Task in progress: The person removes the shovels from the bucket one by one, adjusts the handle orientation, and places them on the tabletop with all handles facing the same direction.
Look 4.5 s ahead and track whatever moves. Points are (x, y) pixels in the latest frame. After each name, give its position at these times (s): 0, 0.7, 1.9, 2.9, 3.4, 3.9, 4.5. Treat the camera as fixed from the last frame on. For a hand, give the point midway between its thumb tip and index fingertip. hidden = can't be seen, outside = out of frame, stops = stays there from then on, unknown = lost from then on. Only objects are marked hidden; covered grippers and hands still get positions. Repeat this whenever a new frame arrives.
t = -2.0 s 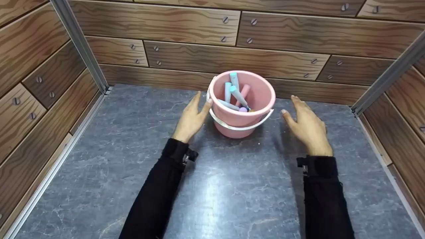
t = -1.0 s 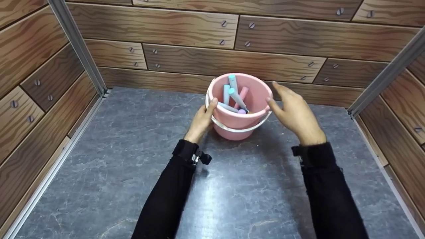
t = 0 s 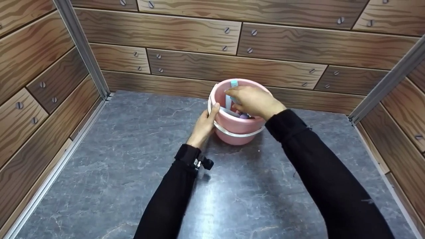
light blue toy shovel: hidden hidden (262, 88) (284, 70) (298, 70) (310, 78) (319, 86)
right hand: (235, 104) (251, 104) (271, 79) (300, 64) (315, 65) (326, 75) (336, 84)

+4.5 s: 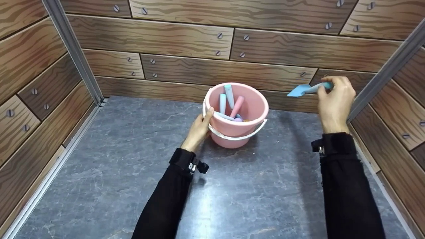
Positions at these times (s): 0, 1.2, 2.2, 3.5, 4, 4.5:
light blue toy shovel: (310, 89) (320, 111) (326, 121) (319, 127) stops
right hand: (326, 86) (334, 108) (341, 119) (325, 132) (326, 138) (327, 141)

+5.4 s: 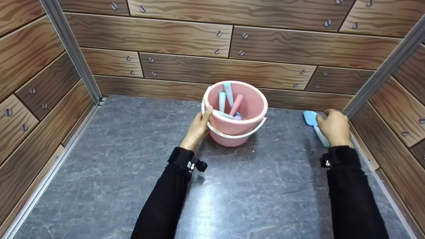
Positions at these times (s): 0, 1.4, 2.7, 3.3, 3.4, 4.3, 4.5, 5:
right hand: (325, 117) (297, 94) (257, 93) (245, 101) (244, 105) (242, 109) (243, 110) (243, 103)

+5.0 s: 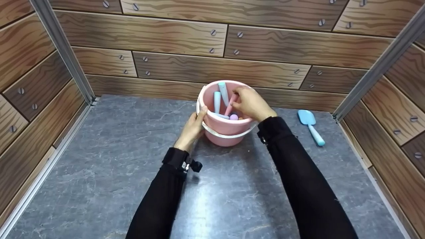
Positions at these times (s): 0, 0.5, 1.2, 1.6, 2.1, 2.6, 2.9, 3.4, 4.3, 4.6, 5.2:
purple toy shovel with pink handle: (230, 108) (230, 110) (228, 108) (227, 107) (225, 102) (226, 99) (227, 96) (233, 91) (246, 82) (254, 78) (268, 73)
right hand: (238, 103) (238, 105) (235, 103) (235, 102) (237, 95) (239, 90) (242, 85) (247, 77) (261, 69) (270, 66) (288, 63)

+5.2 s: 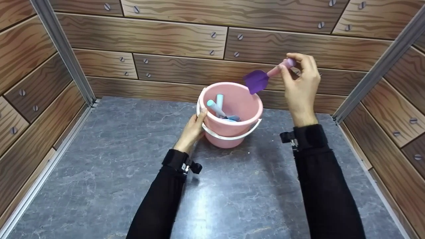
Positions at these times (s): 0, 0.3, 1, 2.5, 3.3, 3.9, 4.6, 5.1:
purple toy shovel with pink handle: (268, 75) (275, 76) (285, 80) (292, 105) (298, 112) (298, 120) (292, 123) (290, 123)
right hand: (287, 65) (296, 66) (308, 72) (313, 96) (314, 107) (314, 115) (305, 120) (301, 125)

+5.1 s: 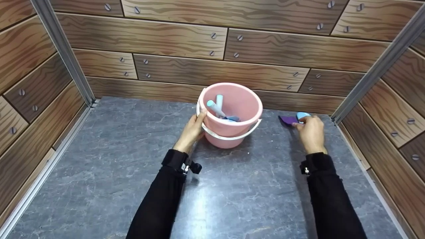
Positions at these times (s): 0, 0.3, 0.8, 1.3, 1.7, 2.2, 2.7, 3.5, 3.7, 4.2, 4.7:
right hand: (300, 126) (298, 128) (296, 133) (295, 135) (295, 127) (289, 117) (283, 108) (263, 101) (255, 102) (243, 104) (232, 106)

